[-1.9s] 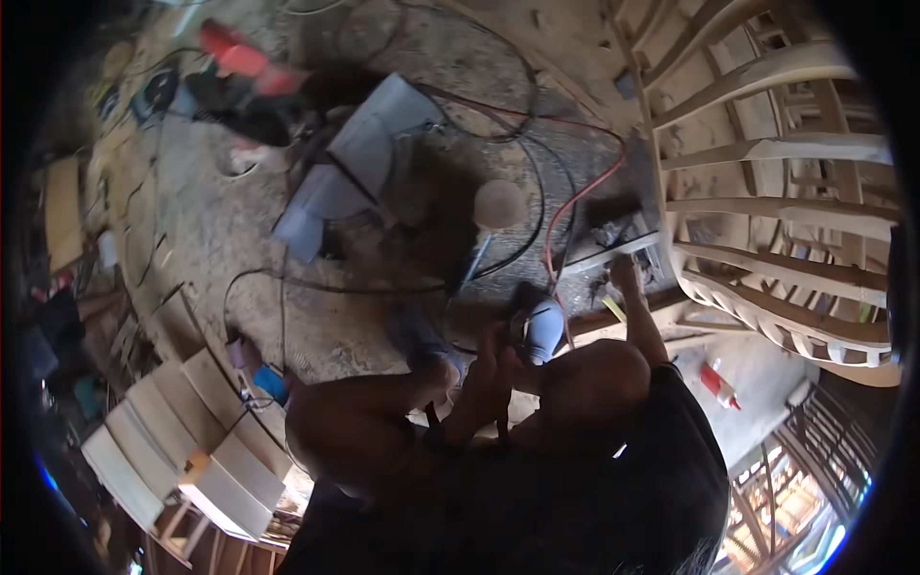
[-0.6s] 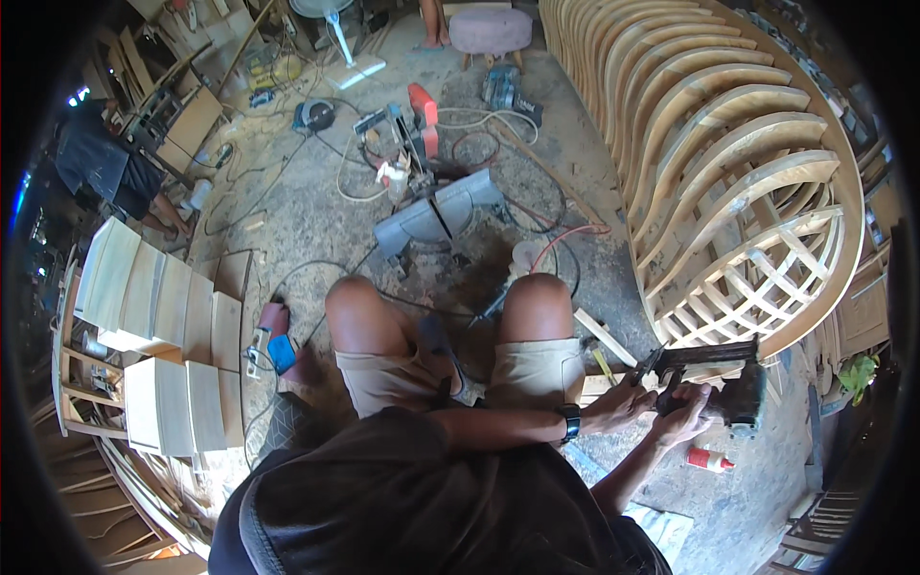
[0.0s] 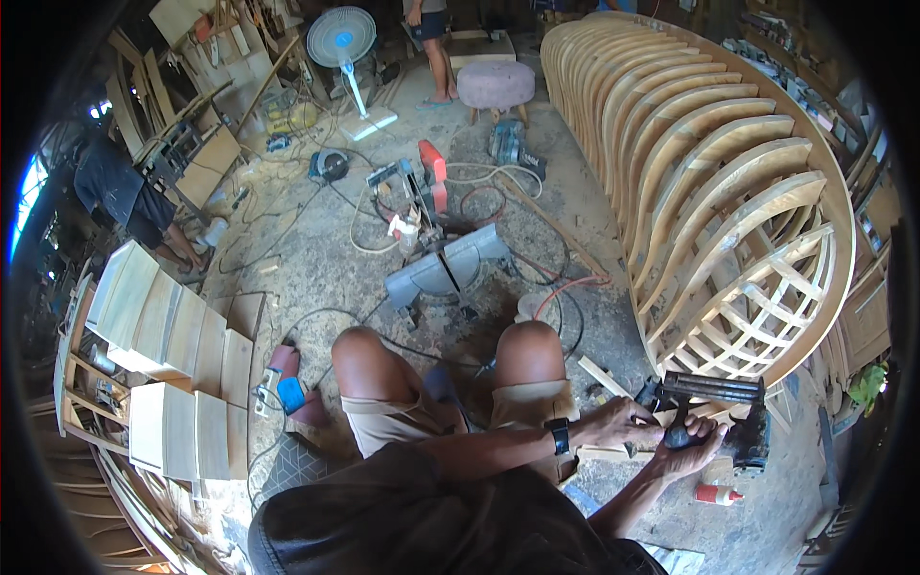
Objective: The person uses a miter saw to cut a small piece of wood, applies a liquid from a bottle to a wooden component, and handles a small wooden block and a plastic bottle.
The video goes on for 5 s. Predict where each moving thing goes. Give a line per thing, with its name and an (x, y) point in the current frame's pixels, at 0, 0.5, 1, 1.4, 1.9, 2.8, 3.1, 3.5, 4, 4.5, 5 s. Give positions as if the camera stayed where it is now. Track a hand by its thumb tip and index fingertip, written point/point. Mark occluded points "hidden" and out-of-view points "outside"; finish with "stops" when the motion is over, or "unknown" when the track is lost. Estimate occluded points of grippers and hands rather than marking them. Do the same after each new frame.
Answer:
black pneumatic nail gun: (722, 411) (716, 419) (715, 423) (737, 470) (629, 417) hidden hidden hidden hidden hidden hidden
orange air hose with coupler: (558, 292) (555, 294) (561, 298) (572, 302) (582, 334) (527, 319) (491, 357) (520, 350) (518, 342) (515, 354) (498, 267)
air blow gun: hidden hidden hidden hidden hidden (563, 136) (520, 156) (526, 156) (521, 153) (496, 176) (456, 197)
left hand: (658, 433)/(654, 431) (657, 441)/(653, 436) (650, 438)/(648, 443) (640, 391)/(644, 395) (597, 269)/(602, 269) (501, 232)/(500, 213) (448, 219)/(470, 219) (458, 222)/(482, 239) (448, 219)/(475, 235) (446, 218)/(468, 225) (475, 236)/(446, 212)
right hand: (728, 429)/(707, 438) (722, 434)/(702, 445) (710, 431)/(699, 436) (717, 455)/(717, 458) (619, 418)/(624, 412) (520, 125)/(521, 127) (472, 93)/(462, 84) (470, 98)/(453, 103) (458, 92)/(444, 93) (421, 120)/(419, 121) (429, 177)/(438, 179)

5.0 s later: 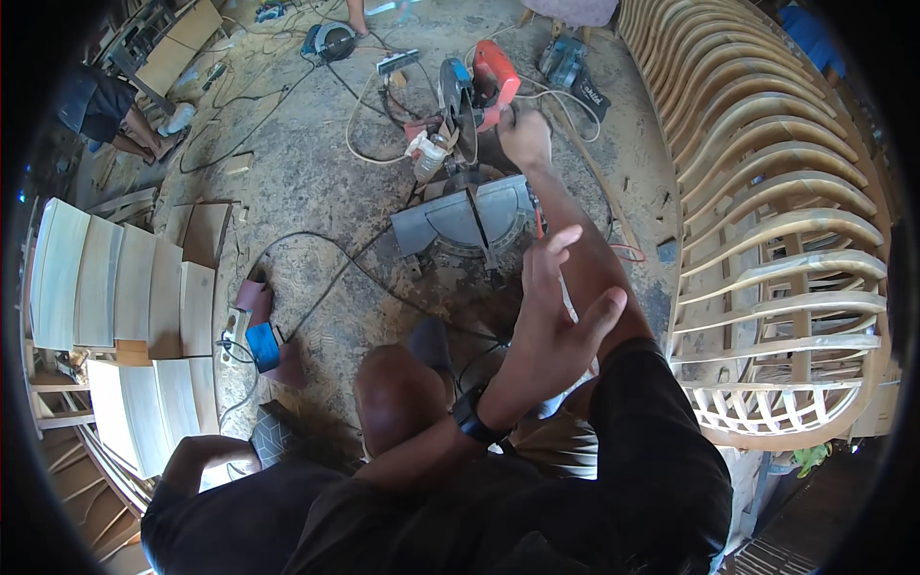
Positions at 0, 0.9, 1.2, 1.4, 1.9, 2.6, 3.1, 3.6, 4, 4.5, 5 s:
orange air hose with coupler: (540, 227) (457, 285) (451, 285) (438, 275) (471, 256) (574, 255) (591, 224) (598, 225) (585, 217) (620, 218) (546, 228)
air blow gun: (512, 126) (466, 161) (458, 156) (446, 142) (492, 123) (582, 135) (563, 154) (543, 137) (528, 139) (553, 134) (502, 149)
red and blue miter saw: (460, 158) (460, 158) (460, 158) (460, 158) (460, 158) (499, 148) (496, 187) (495, 181) (494, 177) (494, 174) (474, 170)
clear plastic bottle with red label: (428, 158) (449, 156) (412, 149) (402, 139) (415, 147) (445, 170) stops
long crumpled strip of masking tape: hidden (453, 136) (444, 136) (437, 135) (449, 142) (462, 165) stops
left hand: (618, 305)/(575, 233) (439, 157)/(429, 148) (445, 144)/(427, 145) (430, 136)/(411, 139) (427, 124)/(394, 145) (512, 154)/(480, 114) (517, 232)/(490, 190) (516, 233)/(490, 191) (520, 233)/(493, 190) (523, 231)/(497, 189) (526, 228)/(500, 182)
right hand: (505, 109)/(512, 112) (434, 154)/(442, 153) (452, 151)/(458, 153) (446, 138)/(455, 135) (482, 117)/(495, 112) (579, 99)/(569, 108) (525, 114)/(529, 127) (503, 106)/(509, 119) (474, 104)/(488, 117) (511, 112)/(518, 125) (470, 121)/(480, 121)

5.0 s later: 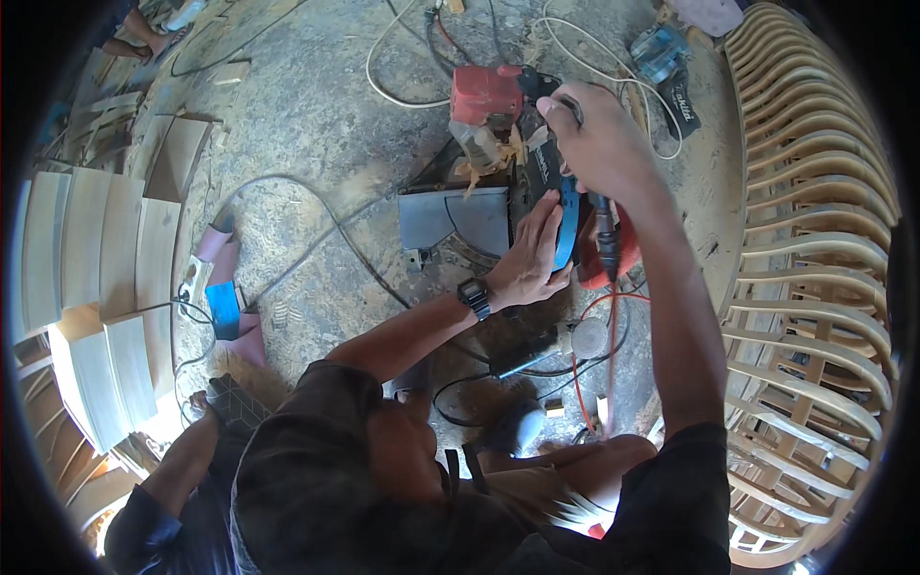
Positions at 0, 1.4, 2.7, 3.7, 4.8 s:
orange air hose with coupler: (612, 338) (600, 271) (551, 255) (547, 435) (547, 435)
air blow gun: (592, 180) (639, 57) (615, 15) (529, 371) (529, 371)
red and blue miter saw: (529, 180) (548, 123) stops
clear plastic bottle with red label: (477, 144) (476, 132) (383, 145) (421, 234) (580, 482)
long crumpled strip of masking tape: (500, 152) (500, 127) (405, 115) (465, 117) (693, 470)
left hand: (567, 266)/(559, 205) (487, 154)/(493, 111) (417, 144)/(399, 131) (353, 172)/(436, 153) (624, 485)/(652, 410)
right hand: (551, 106)/(562, 106) (621, 17)/(616, 11) outside (563, 256)/(583, 242) (680, 469)/(751, 434)

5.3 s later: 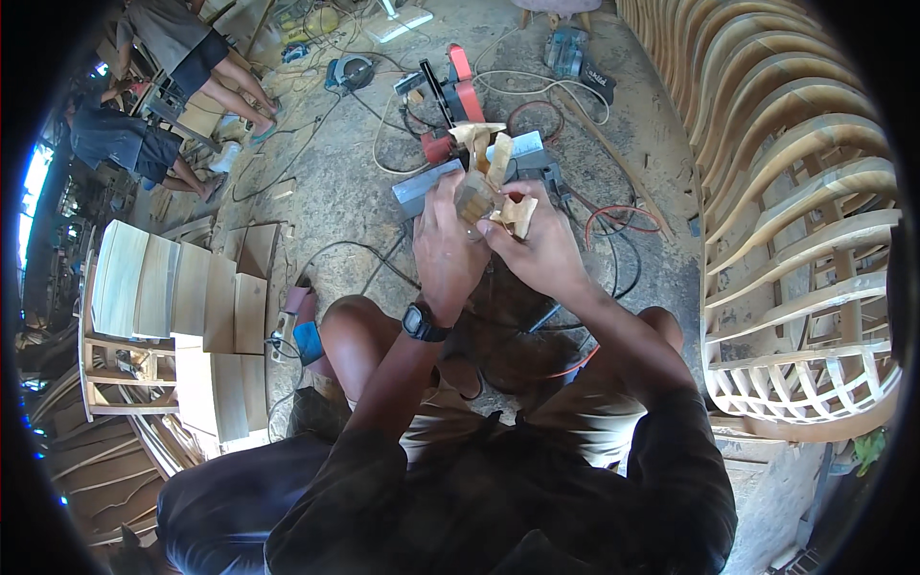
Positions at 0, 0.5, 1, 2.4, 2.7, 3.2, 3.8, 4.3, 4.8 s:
clear plastic bottle with red label: (474, 201) (460, 204) (484, 204) (476, 236) (472, 247) (457, 263) (461, 280) (468, 282) (455, 270)
long crumpled strip of masking tape: (503, 187) (486, 185) (485, 165) (526, 193) (525, 195) (536, 183) (535, 220) (531, 241) (499, 180)
left hand: (493, 222)/(457, 177) (485, 229)/(474, 208) (506, 232)/(496, 222) (503, 236)/(492, 229) (479, 230)/(474, 234) (418, 207)/(460, 188) (443, 213)/(477, 220) (456, 206)/(484, 224) (434, 206)/(462, 206)
right hand: (484, 227)/(512, 190) (465, 257)/(502, 202) (510, 219)/(509, 203) (510, 224)/(515, 203) (516, 211)/(511, 204) (545, 193)/(526, 168) (504, 253)/(496, 183) (533, 302)/(554, 230) (481, 263)/(482, 246)

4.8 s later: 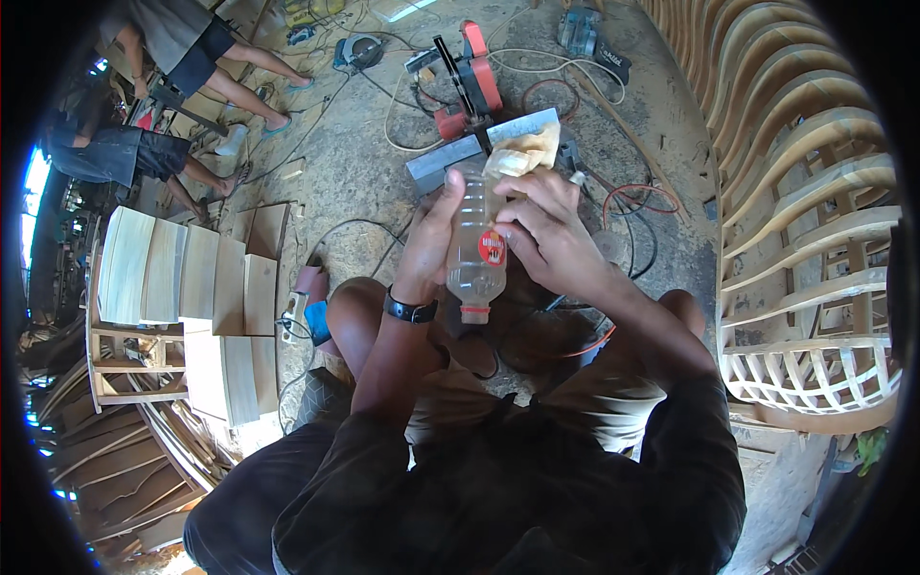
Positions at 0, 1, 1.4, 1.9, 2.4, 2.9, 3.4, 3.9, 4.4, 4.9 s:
clear plastic bottle with red label: (477, 244) (463, 256) (466, 244) (476, 207) (477, 193) (445, 230) (448, 227) (449, 233) (454, 233) (438, 244)
long crumpled strip of masking tape: (523, 152) (623, 144) (597, 197) (554, 275) (554, 275) (554, 275) (554, 275) (554, 275) (554, 275) hidden
small scrap of masking tape: hidden hidden (508, 188) (525, 190) (516, 185) (619, 139) (513, 199) (537, 158) (510, 202) (566, 153)
left hand: (456, 179)/(483, 180) (475, 248)/(487, 202) (461, 230)/(481, 185) (502, 230)/(478, 184) (503, 223)/(475, 174) (416, 207)/(469, 177) (398, 201)/(454, 163) (406, 209)/(454, 171) (404, 202)/(469, 175) (388, 220)/(442, 178)
right hand: (505, 237)/(506, 219) (676, 114)/(671, 105) (548, 169)/(538, 157) (508, 197)/(514, 195) (524, 197)/(532, 203) (590, 187)/(608, 138) (526, 217)/(521, 200) (546, 184)/(539, 168) (517, 216)/(512, 183) (561, 168)/(567, 169)

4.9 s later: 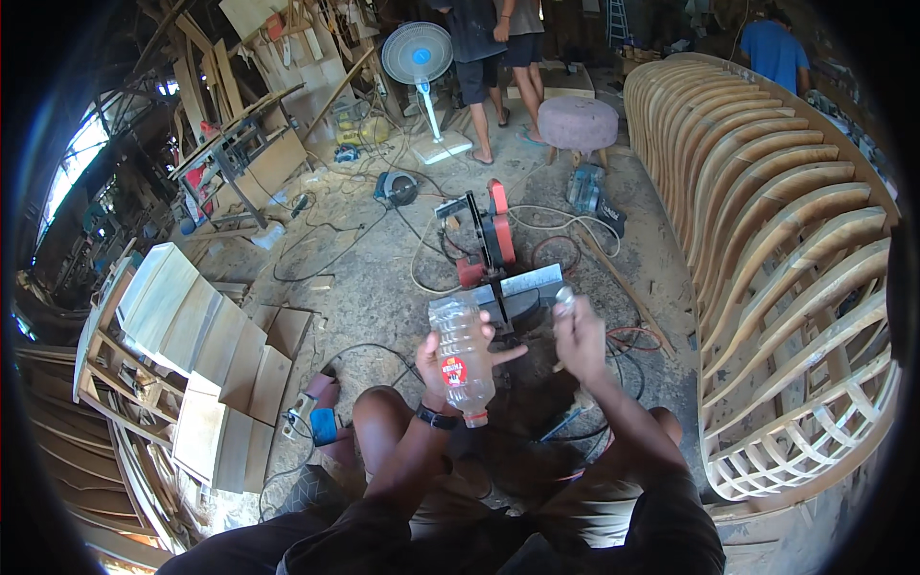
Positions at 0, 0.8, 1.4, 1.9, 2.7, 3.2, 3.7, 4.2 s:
clear plastic bottle with red label: (463, 359) (494, 360) (487, 362) (478, 358) (479, 360) (457, 352) (481, 343) (472, 309)
small scrap of masking tape: (563, 298) (541, 335) (576, 298) (551, 352) (532, 353) (620, 306) hidden hidden
left hand: (428, 335)/(472, 310) (463, 333)/(504, 314) (463, 345)/(499, 314) (451, 338)/(489, 314) (448, 339)/(485, 316) (421, 331)/(455, 303) (453, 333)/(481, 313) (443, 296)/(467, 296)
right hand: (559, 309)/(564, 310) (538, 334)/(533, 332) (567, 301)/(569, 326) (540, 322)/(534, 318) (509, 353)/(507, 341) (601, 291)/(594, 301) (568, 333)/(564, 332) (501, 404)/(512, 408)

